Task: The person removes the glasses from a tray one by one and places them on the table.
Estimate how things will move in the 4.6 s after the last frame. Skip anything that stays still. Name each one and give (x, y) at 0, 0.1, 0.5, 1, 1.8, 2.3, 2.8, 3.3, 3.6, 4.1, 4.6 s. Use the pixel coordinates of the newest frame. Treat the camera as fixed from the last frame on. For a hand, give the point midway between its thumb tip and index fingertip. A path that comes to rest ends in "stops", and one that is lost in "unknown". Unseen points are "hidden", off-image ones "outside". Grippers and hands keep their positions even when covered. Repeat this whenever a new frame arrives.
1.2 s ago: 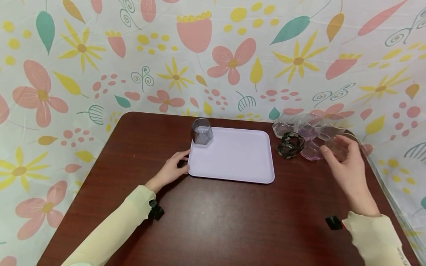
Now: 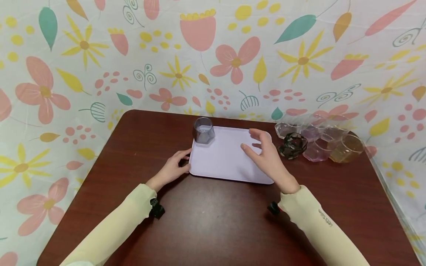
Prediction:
smoky gray faceted glass: (204, 132) (204, 132) (204, 132) (204, 132) (203, 131) (205, 135) (214, 143) (232, 150) (246, 153) (267, 159) (291, 162)
right hand: (254, 138) (250, 137) (239, 136) (221, 131) (211, 126) (212, 131) (221, 139) (240, 145) (255, 149) (278, 155) (301, 160)

